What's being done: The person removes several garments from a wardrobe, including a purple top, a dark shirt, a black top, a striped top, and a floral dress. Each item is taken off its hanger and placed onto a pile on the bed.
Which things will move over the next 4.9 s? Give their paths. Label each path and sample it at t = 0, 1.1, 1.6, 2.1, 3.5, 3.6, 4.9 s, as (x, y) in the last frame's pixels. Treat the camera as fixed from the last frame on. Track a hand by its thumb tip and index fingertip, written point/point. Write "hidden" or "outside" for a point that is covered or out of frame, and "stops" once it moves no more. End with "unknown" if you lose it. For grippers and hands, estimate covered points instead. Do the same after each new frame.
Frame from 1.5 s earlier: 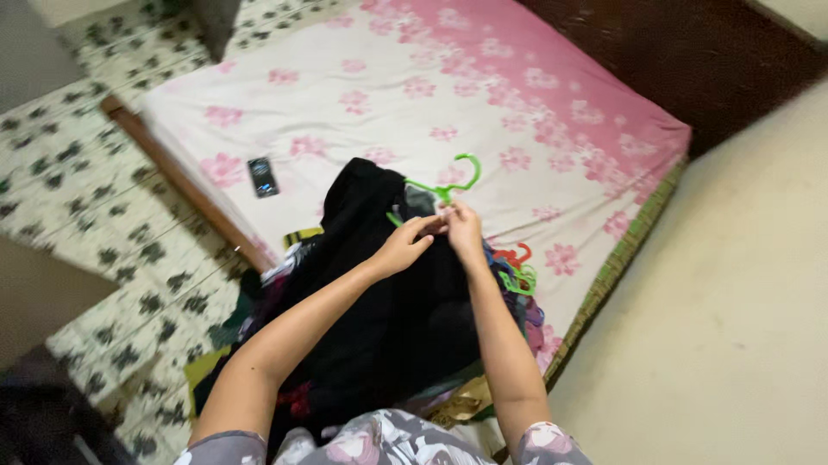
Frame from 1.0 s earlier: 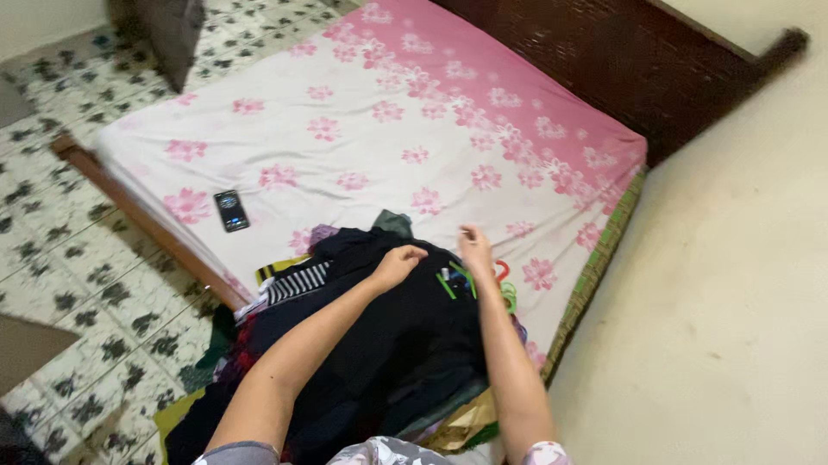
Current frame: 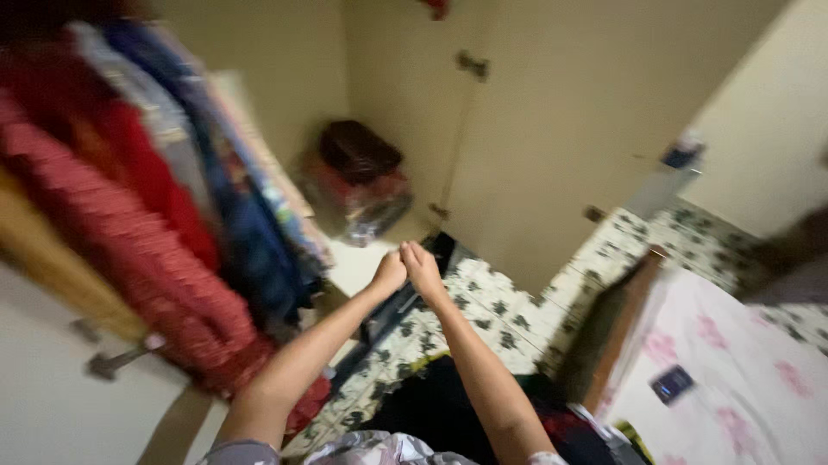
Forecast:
yellow floral dress on blue hanger: hidden (257, 168) (237, 138) (246, 118) (473, 290) (469, 305) (526, 343)
left hand: (409, 249)/(409, 255) (158, 39)/(141, 23) (166, 54)/(138, 25) (192, 67)/(177, 52) (492, 244)/(487, 245) (499, 263)/(492, 260) (564, 260)/(559, 247)
right hand: (404, 244)/(406, 257) (158, 42)/(153, 34) (145, 32)/(154, 37) (213, 35)/(226, 53) (514, 239)/(510, 236) (501, 251)/(504, 244) (597, 277)/(602, 272)

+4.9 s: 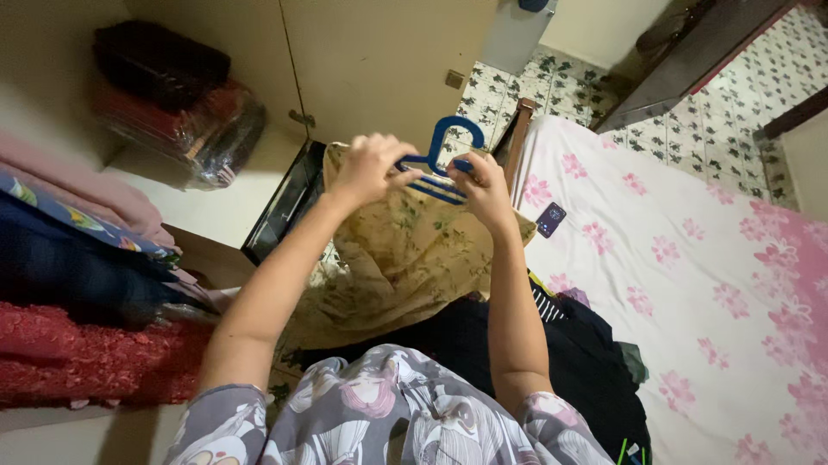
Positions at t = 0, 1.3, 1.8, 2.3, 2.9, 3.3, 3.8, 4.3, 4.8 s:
yellow floral dress on blue hanger: (395, 258) (430, 279) (558, 356) (656, 447) (425, 300) stops
pink dress on orange hanger: (91, 194) (91, 194) (91, 194) (91, 194) (91, 194) (91, 194) (91, 194) (91, 194) outside
left hand: (416, 163)/(410, 149) (442, 174)/(424, 133) (533, 284)/(535, 283) (667, 367)/(667, 365) (547, 317)/(543, 319) (449, 226)/(455, 235) (181, 446)/(263, 395) outside outside
right hand: (451, 174)/(455, 167) (495, 245)/(489, 248) (648, 391)/(635, 387) outside (548, 335)/(544, 328) (420, 252)/(416, 251) (164, 175)/(158, 171) outside outside

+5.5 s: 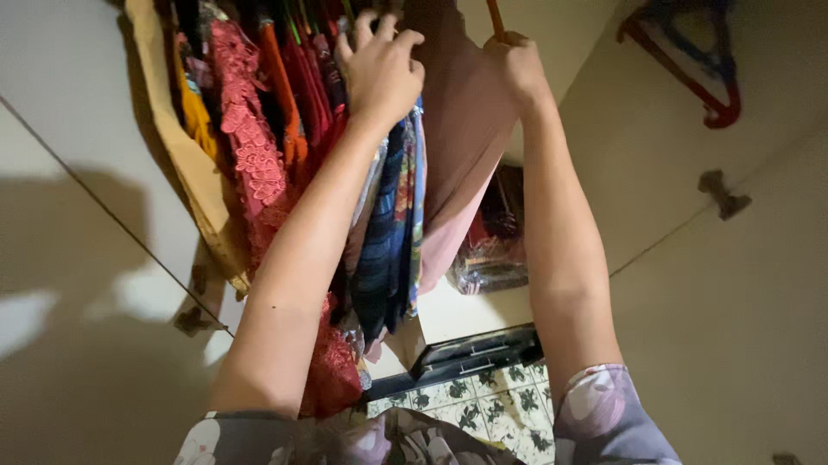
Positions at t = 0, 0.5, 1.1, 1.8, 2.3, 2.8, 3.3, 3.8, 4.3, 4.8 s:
pink dress on orange hanger: (459, 149) (475, 171) (503, 342) (506, 382) (490, 390) (484, 386) (478, 380) (468, 383) (495, 377) (526, 427)
left hand: (411, 62)/(415, 39) (423, 67)/(434, 51) (563, 248)/(541, 233) (578, 359)/(568, 355) (539, 351)/(530, 350) (530, 356)/(512, 355) (525, 342)/(512, 343) (548, 339)/(524, 329) (502, 358)/(492, 327) (519, 391)/(515, 392)
right hand: (497, 49)/(484, 50) (528, 57)/(516, 60) (659, 303)/(669, 299) (580, 359)/(585, 347) (560, 362)/(573, 357) (528, 355)/(520, 360) (510, 372)/(503, 376) (573, 375)/(616, 376) (628, 403)/(637, 399) outside

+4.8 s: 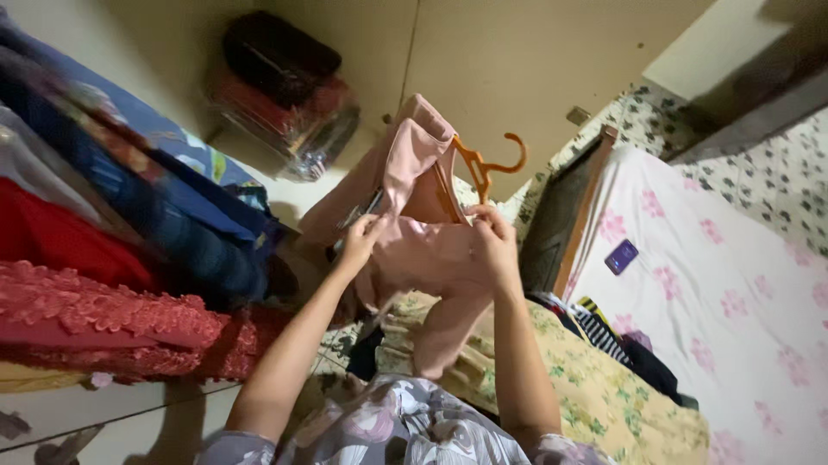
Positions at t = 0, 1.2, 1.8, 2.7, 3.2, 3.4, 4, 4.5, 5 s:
pink dress on orange hanger: (414, 239) (602, 389) (596, 414) (597, 417) (675, 448) (690, 459) (667, 458) (526, 422) (526, 422)
left hand: (382, 221)/(383, 223) (682, 400)/(680, 400) outside/(680, 461) (628, 433)/(620, 422) (764, 408)/(793, 377) (782, 380)/(794, 369) (747, 445)/(749, 403) (708, 446)/(702, 430) (549, 300)/(547, 307)
right hand: (476, 220)/(469, 215) (707, 420)/(703, 418) outside outside outside outside outside outside (551, 301)/(539, 296)

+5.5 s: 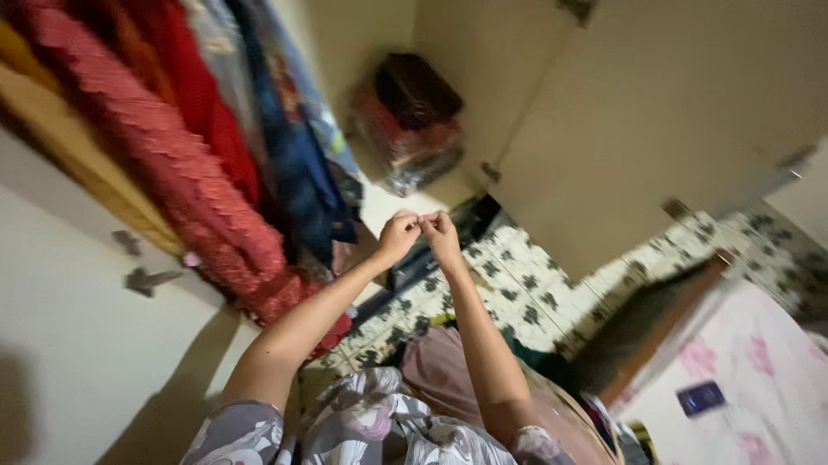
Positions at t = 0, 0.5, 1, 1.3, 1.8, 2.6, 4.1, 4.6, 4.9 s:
pink satin dress on red hanger: hidden hidden (243, 38) (257, 41) (293, 77) (407, 207) (551, 285) (474, 219) (451, 202)
left hand: (422, 223)/(419, 221) outside outside outside outside (403, 139)/(396, 132) unknown
right hand: (423, 218)/(423, 222) outside outside outside outside/(274, 9) (468, 146)/(475, 139) (630, 294)/(624, 270) (551, 281)/(565, 264) (507, 277)/(531, 267)

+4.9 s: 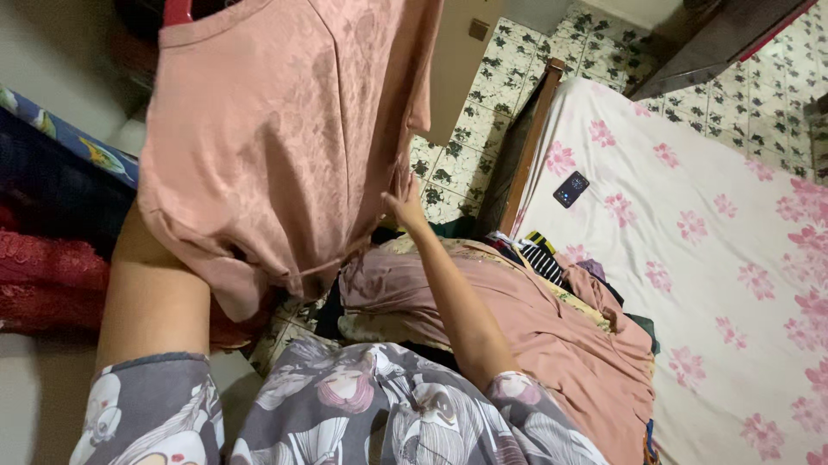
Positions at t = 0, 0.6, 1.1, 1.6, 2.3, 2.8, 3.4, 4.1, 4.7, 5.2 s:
pink satin dress on red hanger: (285, 142) (354, 180) (414, 231) (438, 280) (419, 253) (420, 232) (432, 240) (430, 249) (553, 300) (564, 366)
right hand: (383, 191)/(402, 171) (450, 280)/(448, 291) (488, 221)/(485, 212) (541, 167)/(526, 169) (519, 184)/(543, 180) (451, 206)/(446, 203) (454, 207)/(457, 200) (508, 219)/(543, 215) (725, 351)/(705, 347) (694, 460)/(689, 453)

